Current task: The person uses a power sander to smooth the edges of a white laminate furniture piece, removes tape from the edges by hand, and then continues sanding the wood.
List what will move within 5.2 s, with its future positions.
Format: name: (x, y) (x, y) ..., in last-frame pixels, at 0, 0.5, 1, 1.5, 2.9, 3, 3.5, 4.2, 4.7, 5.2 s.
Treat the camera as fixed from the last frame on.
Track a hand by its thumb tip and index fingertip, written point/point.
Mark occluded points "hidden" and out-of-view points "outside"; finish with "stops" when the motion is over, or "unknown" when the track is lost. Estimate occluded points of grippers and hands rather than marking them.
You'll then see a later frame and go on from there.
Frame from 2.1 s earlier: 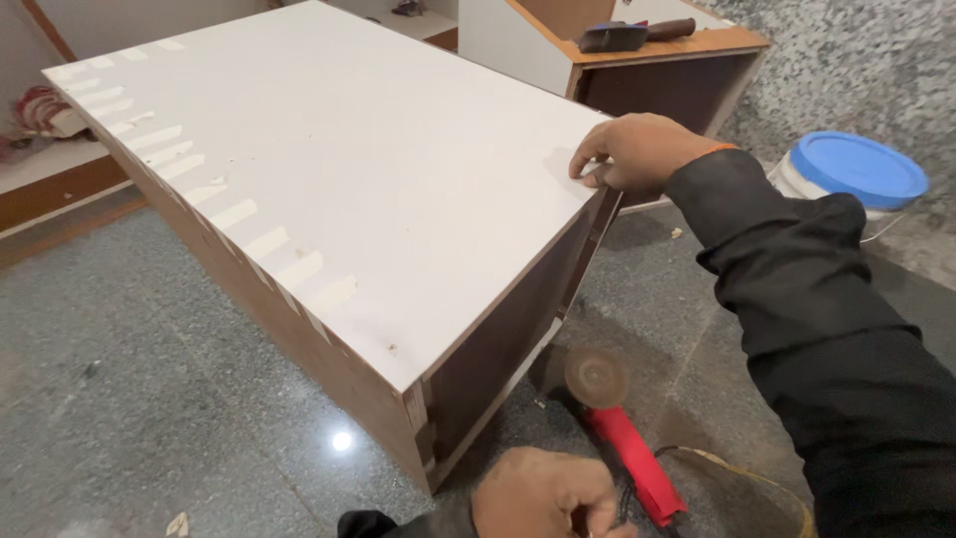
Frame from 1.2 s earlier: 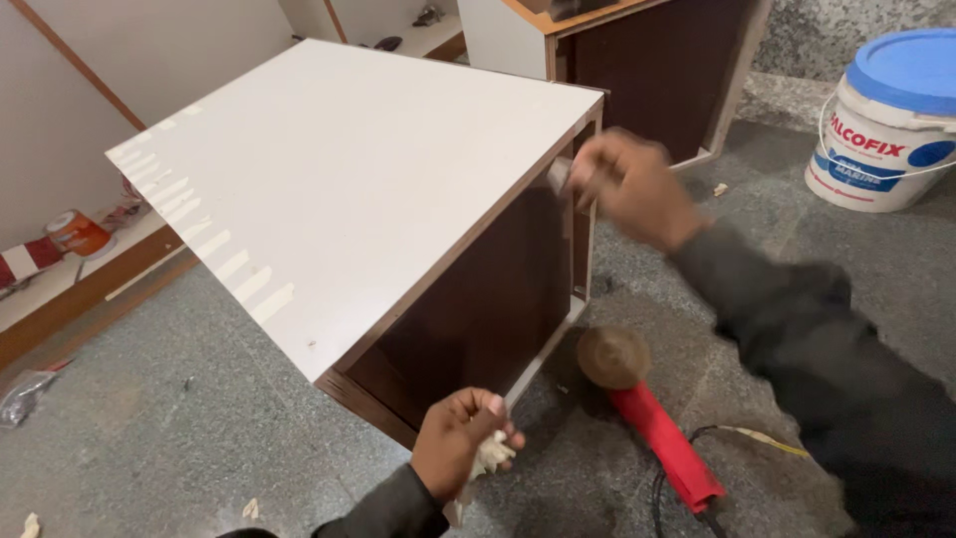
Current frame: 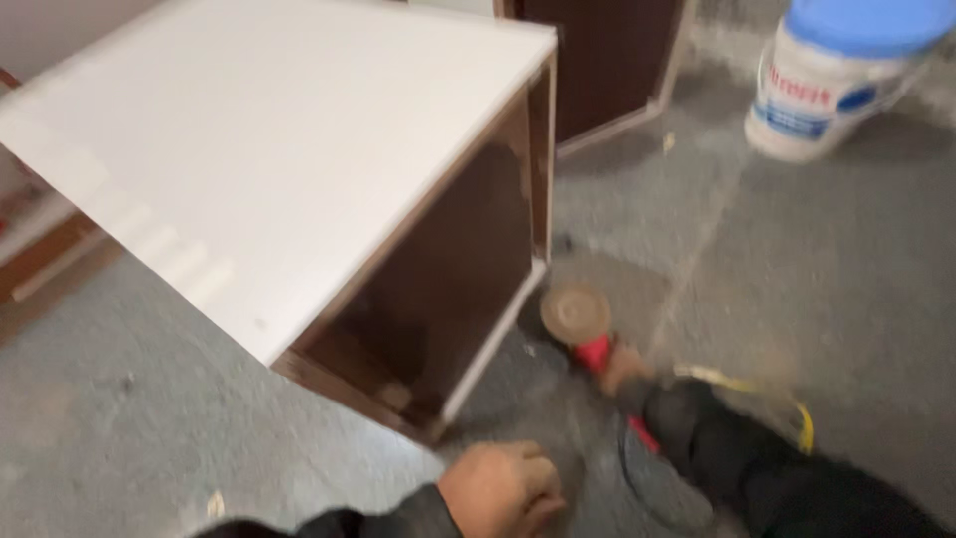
red angle grinder with green sanding disc: (600, 359) (596, 257) (556, 303) (454, 302) (483, 234) (517, 199) (566, 132) (581, 133) (599, 160) (664, 205)
left hand: (557, 498)/(546, 488) (607, 380)/(591, 337) (607, 427)/(604, 320) (555, 393)/(479, 289) (402, 493)/(391, 506) (318, 333)/(305, 368) (338, 67)/(334, 91) (323, 58)/(317, 73) (336, 69)/(327, 70) (386, 54)/(378, 68)
right hand: (580, 370)/(607, 342) (633, 235)/(585, 242) (639, 206)/(611, 188) (539, 244)/(532, 203) (457, 284)/(458, 239) (478, 255)/(480, 208) (491, 237)/(492, 187) (494, 222)/(491, 186) (515, 250)/(508, 213) (638, 253)/(616, 249)

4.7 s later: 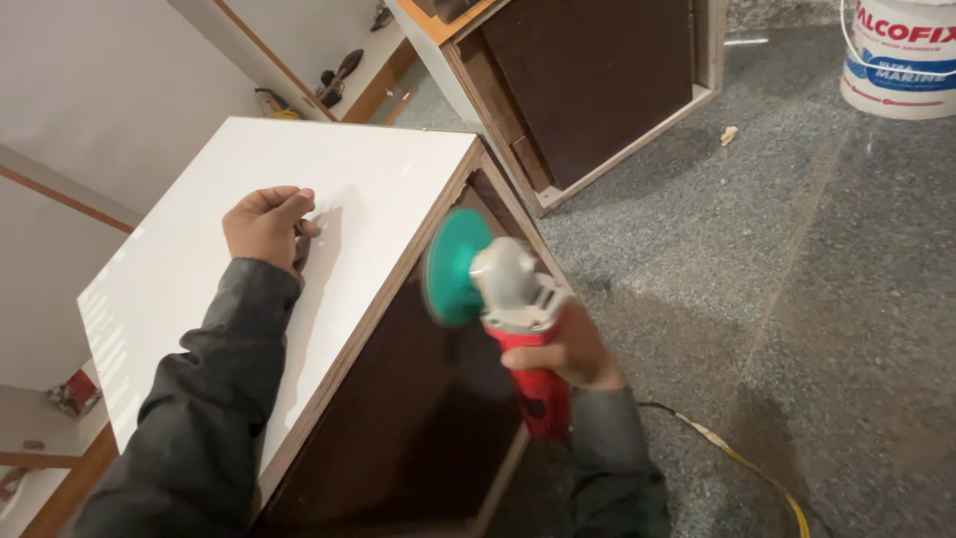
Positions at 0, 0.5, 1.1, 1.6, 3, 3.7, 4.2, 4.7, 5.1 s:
red angle grinder with green sanding disc: (520, 317) (669, 340) (569, 241) (524, 257) (517, 273) (515, 263) (522, 260) stops
left hand: (308, 192)/(301, 196) (350, 164)/(344, 182) (423, 187)/(419, 201) (527, 357)/(467, 282) (484, 417)/(433, 387) (527, 366)/(469, 265) (543, 377)/(475, 249) (529, 367)/(474, 251) (538, 369)/(480, 258)
right hand: (514, 351)/(506, 303) (690, 311)/(665, 302) (588, 204)/(561, 210) (532, 226)/(515, 229) (518, 245)/(506, 247) (515, 235)/(508, 228) (521, 234)/(512, 226) (518, 237)/(510, 226) (522, 242)/(512, 234)

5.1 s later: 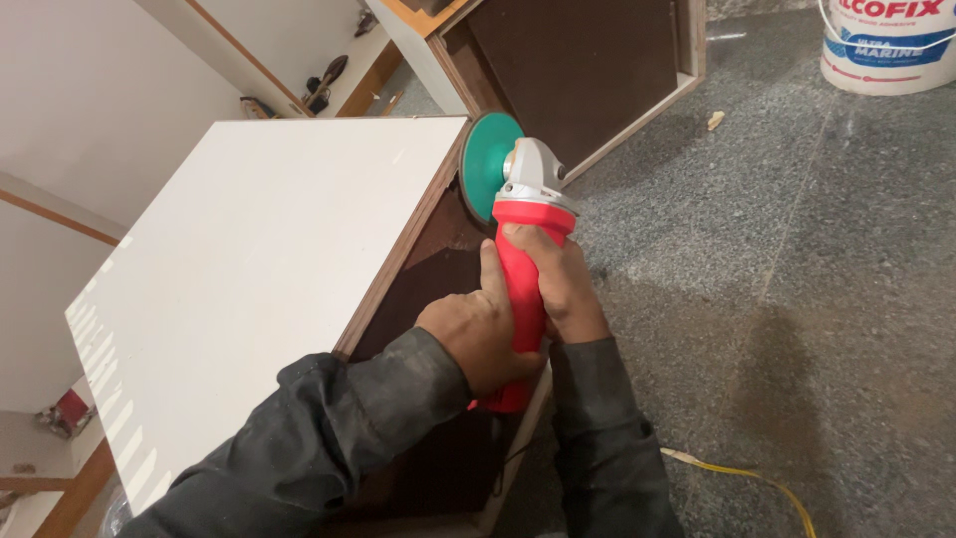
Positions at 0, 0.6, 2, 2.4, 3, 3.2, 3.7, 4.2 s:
red angle grinder with green sanding disc: (523, 251) (530, 273) (561, 284) (571, 232) (541, 266) (549, 277) (555, 270) (548, 285)
left hand: (539, 353)/(477, 246) (543, 368)/(488, 261) (425, 112)/(426, 147) unknown
right hand: (518, 227)/(507, 221) (530, 246)/(519, 237) (568, 253)/(553, 255) (583, 192)/(563, 204) (539, 234)/(528, 243) (546, 238)/(535, 247) (553, 230)/(541, 232) (546, 239)/(532, 244)

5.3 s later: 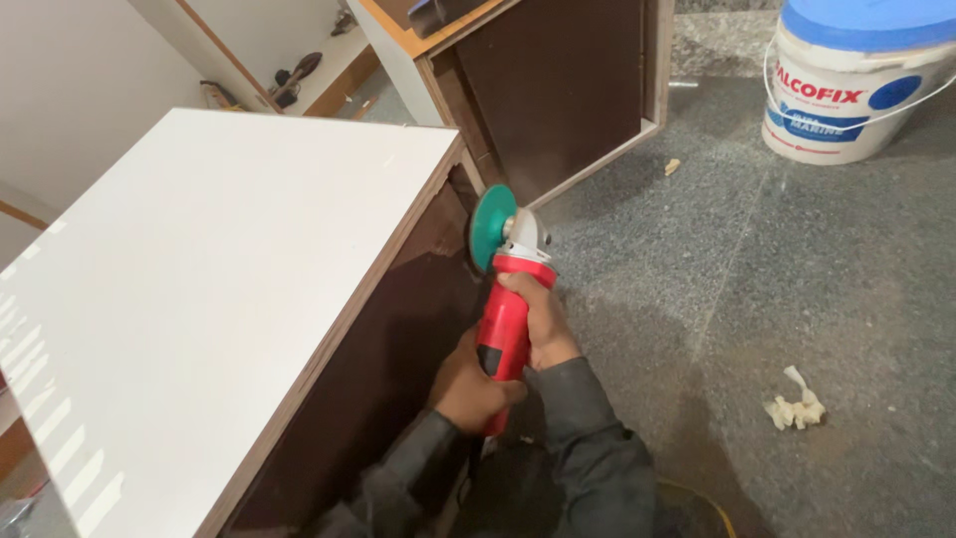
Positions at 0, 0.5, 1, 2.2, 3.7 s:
red angle grinder with green sanding disc: (511, 302) (489, 274) (484, 268) (482, 267) (614, 341)
left hand: (517, 381)/(489, 319) (509, 369)/(482, 310) (507, 366)/(479, 311) (504, 368)/(474, 314) (571, 427)/(541, 430)
right hand: (500, 272)/(493, 269) (479, 264)/(472, 242) (472, 260)/(467, 238) (479, 255)/(469, 236) (632, 313)/(610, 304)

